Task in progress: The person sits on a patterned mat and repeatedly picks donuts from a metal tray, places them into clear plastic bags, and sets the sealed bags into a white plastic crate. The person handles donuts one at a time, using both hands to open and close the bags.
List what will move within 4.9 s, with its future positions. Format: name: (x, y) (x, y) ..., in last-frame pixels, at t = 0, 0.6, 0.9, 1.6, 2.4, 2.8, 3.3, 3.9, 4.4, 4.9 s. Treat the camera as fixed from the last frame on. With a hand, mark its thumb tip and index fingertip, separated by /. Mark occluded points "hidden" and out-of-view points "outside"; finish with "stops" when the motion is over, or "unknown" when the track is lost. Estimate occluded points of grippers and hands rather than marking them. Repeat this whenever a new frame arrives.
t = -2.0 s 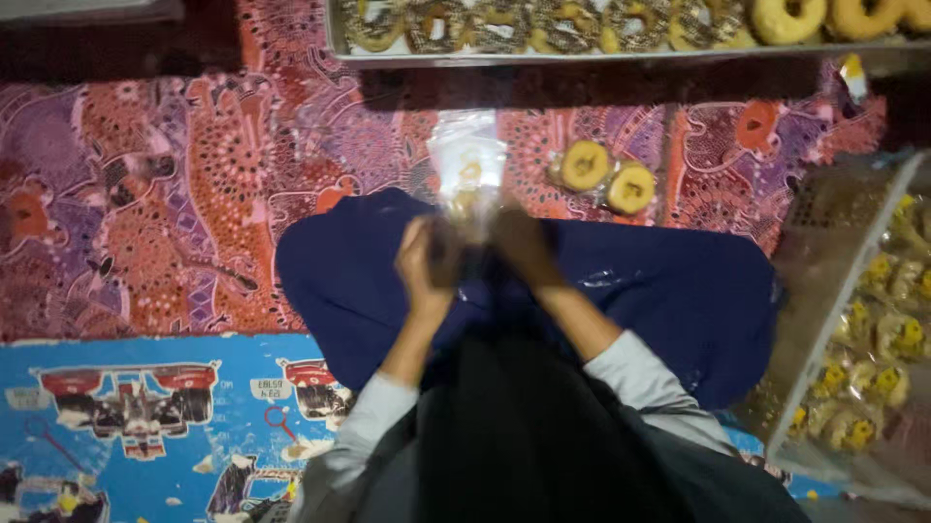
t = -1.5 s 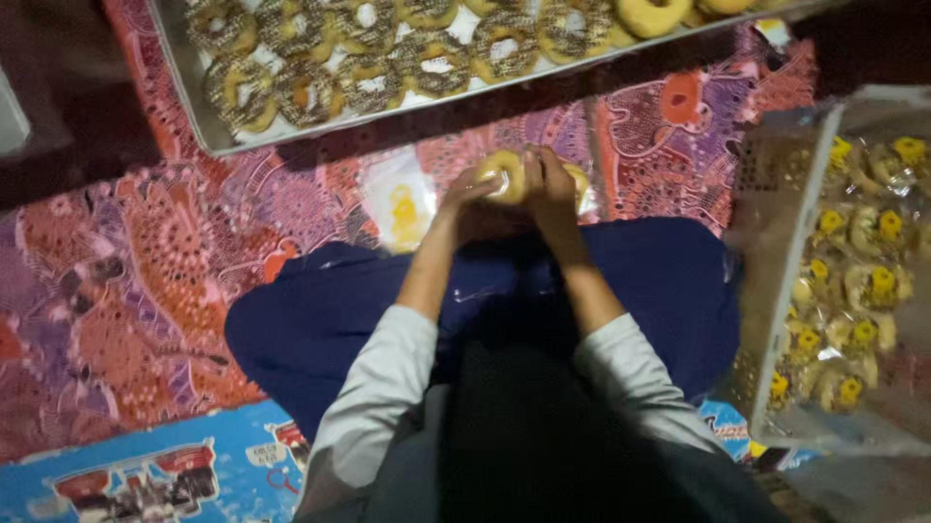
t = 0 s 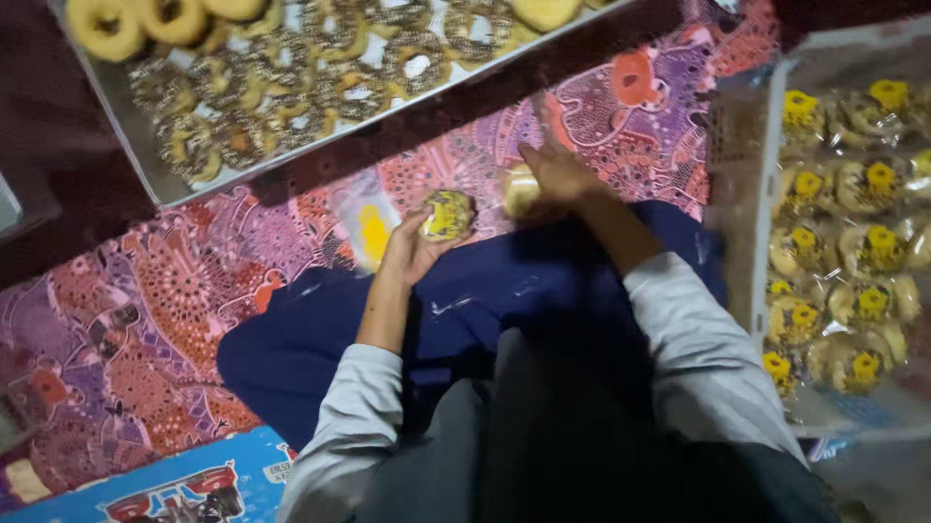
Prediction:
bagged donut with yellow label: (447, 215) (503, 215) (551, 224) hidden hidden hidden hidden hidden hidden hidden
bagged donut with yellow label: (522, 190) (469, 211) (444, 220) stops
chocolate sprinkle donut: hidden hidden hidden hidden hidden hidden hidden outside (357, 55) (245, 232)
clear plastic bag with yellow label: hidden hidden hidden hidden (379, 235) (353, 222) (339, 202) (286, 191) (287, 153) (251, 203)
left hand: (425, 209)/(444, 195) (479, 213)/(483, 185) (524, 220)/(519, 172) (493, 261)/(493, 261) (354, 221)/(352, 211) (342, 241)/(309, 221) (345, 252)/(330, 251) (241, 185)/(236, 178) (222, 153)/(239, 132) (189, 239)/(217, 180)
right hand: (521, 214)/(522, 158) (543, 207)/(530, 188) (552, 267)/(571, 200) (836, 299)/(891, 289) (405, 214)/(403, 197) (354, 223)/(353, 216) (332, 251)/(322, 210) outside (390, 93)/outside (273, 269)/(223, 213)

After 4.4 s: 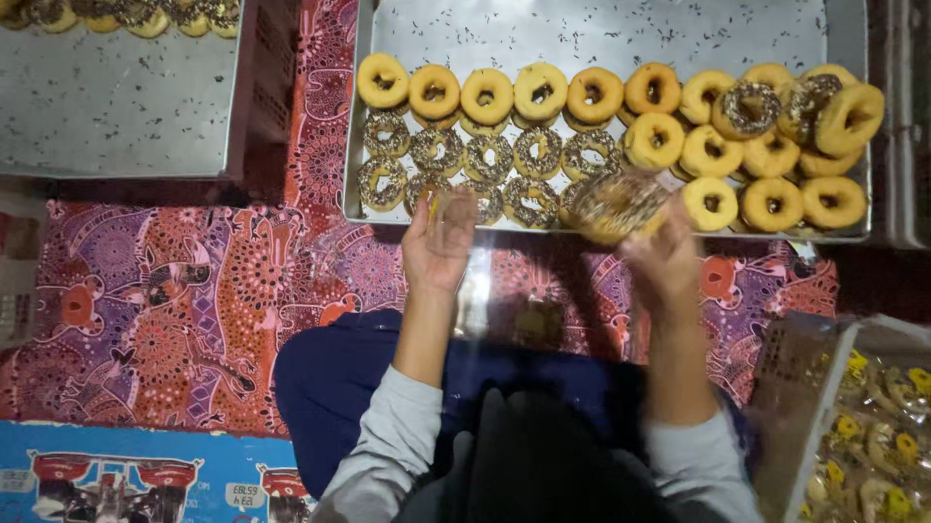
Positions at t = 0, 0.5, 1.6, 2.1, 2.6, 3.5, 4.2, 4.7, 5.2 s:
chocolate sprinkle donut: (617, 206) (453, 280) hidden (322, 424) (332, 420) (331, 413) (334, 413) (354, 419) (367, 373)
clear plastic bag with yellow label: (451, 218) (443, 254) (362, 355) (335, 399) (346, 402) (342, 387) (347, 388) (365, 399) (375, 364)
left hand: (418, 200)/(443, 193) (399, 263)/(446, 230) (372, 387)/(371, 372) (310, 393)/(318, 383) (298, 395)/(312, 382) (282, 389)/(297, 376) (304, 412)/(320, 400) (311, 413)/(320, 408) (346, 402)/(347, 417)
right hand: (631, 242)/(647, 178) (459, 319)/(463, 264) (387, 374)/(382, 354) (311, 426)/(292, 422) (358, 329)/(343, 303) (355, 393)/(353, 376) (335, 441)/(338, 387) (352, 382)/(352, 379) (401, 371)/(405, 362)

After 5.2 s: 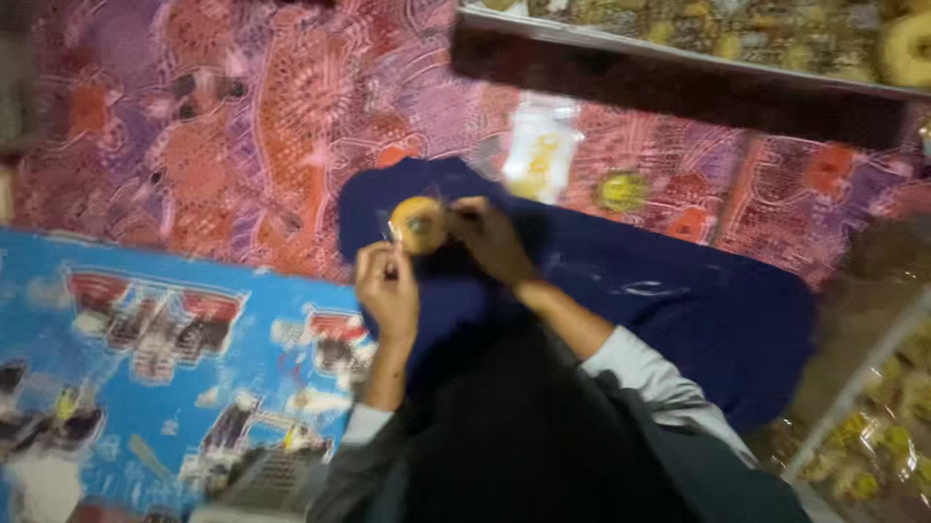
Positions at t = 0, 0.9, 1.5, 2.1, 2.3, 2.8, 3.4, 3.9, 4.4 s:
bagged donut with yellow label: (621, 190) (613, 200) (746, 240) outside outside hidden hidden hidden hidden
chocolate sprinkle donut: (419, 225) (680, 199) hidden hidden hidden hidden hidden hidden hidden
clear plastic bag with yellow label: (419, 225) (680, 199) hidden hidden hidden hidden hidden hidden hidden
left hand: (402, 249)/(402, 266) (607, 170)/(605, 175) (702, 192)/(715, 209) (811, 326)/(800, 337) (752, 284)/(743, 291) (560, 308)/(553, 290) (526, 290)/(530, 269) (526, 313)/(519, 297) (283, 276)/(255, 259)
right hand: (452, 229)/(455, 222) (678, 197)/(677, 175) (721, 275)/(783, 206) (903, 492)/outside (889, 452)/outside (897, 293)/(927, 306) outside outside (746, 66)/(755, 61)

